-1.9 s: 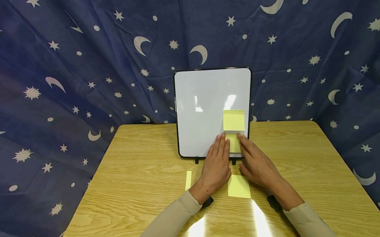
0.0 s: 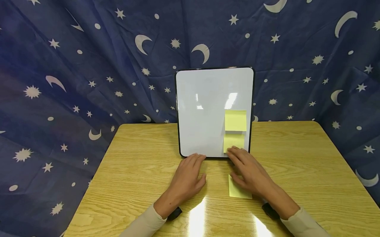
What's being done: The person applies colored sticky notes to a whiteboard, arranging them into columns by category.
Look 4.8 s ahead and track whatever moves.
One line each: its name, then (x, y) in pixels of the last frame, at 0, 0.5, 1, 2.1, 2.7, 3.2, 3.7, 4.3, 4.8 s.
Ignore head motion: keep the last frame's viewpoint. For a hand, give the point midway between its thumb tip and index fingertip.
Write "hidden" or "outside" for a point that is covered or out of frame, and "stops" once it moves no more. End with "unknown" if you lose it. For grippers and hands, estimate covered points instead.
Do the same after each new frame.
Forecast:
left hand: (204, 165) (198, 171) (193, 179) (189, 181) stops
right hand: (227, 161) (224, 166) (216, 170) (200, 178) (195, 179) (191, 182) (187, 184) (188, 185) (190, 186)

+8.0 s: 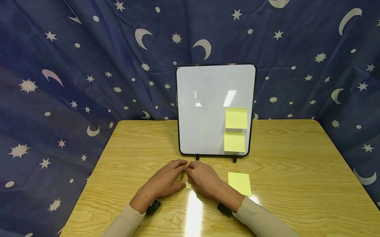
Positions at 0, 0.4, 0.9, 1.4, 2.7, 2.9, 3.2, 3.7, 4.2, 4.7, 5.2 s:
narrow yellow sticky note: (188, 181) (188, 181) (188, 181) (188, 181) (189, 179) (190, 178) (190, 177) (190, 176) (191, 175) (189, 168) hidden
left hand: (187, 175) (187, 173) (188, 174) (188, 175) (185, 190) (187, 192) stops
right hand: (187, 177) (189, 181) (190, 184) (190, 180) (188, 173) (188, 173) (188, 173) (188, 173) (188, 169) (189, 162) (190, 160)

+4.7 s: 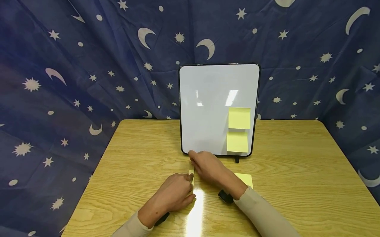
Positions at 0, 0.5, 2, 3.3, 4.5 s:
narrow yellow sticky note: (192, 168) hidden (197, 134) (201, 119) (202, 117)
right hand: (192, 162) (192, 160) (200, 140) (203, 126) (204, 122)

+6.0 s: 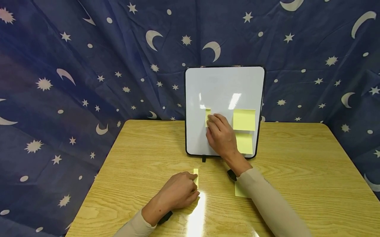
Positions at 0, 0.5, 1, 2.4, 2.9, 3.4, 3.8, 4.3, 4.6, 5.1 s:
left hand: (196, 193) (195, 194) (195, 192) (208, 141) (214, 132) (217, 126) (218, 123) stops
right hand: (207, 125) (210, 127) (209, 130) (209, 132) (208, 131) (205, 131) stops

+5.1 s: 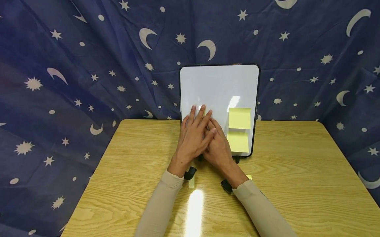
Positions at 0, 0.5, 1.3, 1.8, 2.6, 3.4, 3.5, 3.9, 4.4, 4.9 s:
right hand: (200, 131) (201, 132) (203, 131) (205, 137) (205, 150) (201, 161) (200, 163) (197, 169) (194, 176) (193, 181)

